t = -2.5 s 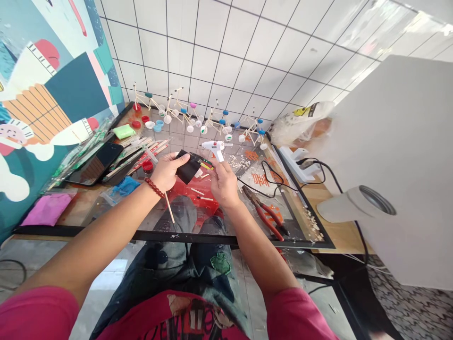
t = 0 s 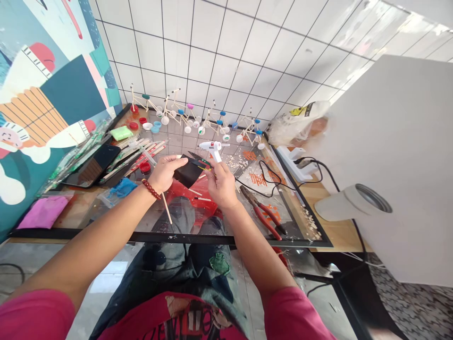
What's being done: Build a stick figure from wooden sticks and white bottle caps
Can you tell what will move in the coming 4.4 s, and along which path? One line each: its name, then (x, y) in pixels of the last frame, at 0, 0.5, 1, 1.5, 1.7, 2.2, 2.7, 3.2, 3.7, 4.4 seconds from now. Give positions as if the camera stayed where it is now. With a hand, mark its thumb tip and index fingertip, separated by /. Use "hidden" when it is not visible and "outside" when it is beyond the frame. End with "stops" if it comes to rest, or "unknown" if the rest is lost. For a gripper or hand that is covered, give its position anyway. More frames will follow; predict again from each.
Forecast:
black sheet: (188, 172) (192, 173) (195, 179) (192, 174) (185, 169) (165, 172) (160, 171) stops
black and yellow scissors: (202, 162) (202, 167) (203, 166) (219, 166) (224, 163) (218, 165) (220, 162) (217, 166) (212, 165) (209, 217)
narrow black strip: hidden hidden hidden hidden (202, 160) (198, 164) (194, 162) (201, 168) (182, 154) (166, 148)
left hand: (190, 159)/(188, 162) (192, 161)/(188, 164) (197, 169)/(193, 172) (196, 163)/(192, 167) (187, 155)/(185, 158) (173, 151)/(176, 145) (197, 168)/(194, 172) (206, 175)/(203, 177) (186, 156)/(184, 157) (172, 147)/(167, 146)
right hand: (207, 170)/(203, 161) (207, 171)/(203, 163) (210, 171)/(204, 164) (205, 168)/(206, 171) (209, 165)/(210, 170) (205, 167)/(206, 172) (210, 161)/(209, 169) (204, 167)/(204, 170) (217, 161)/(211, 168) (206, 222)/(206, 216)

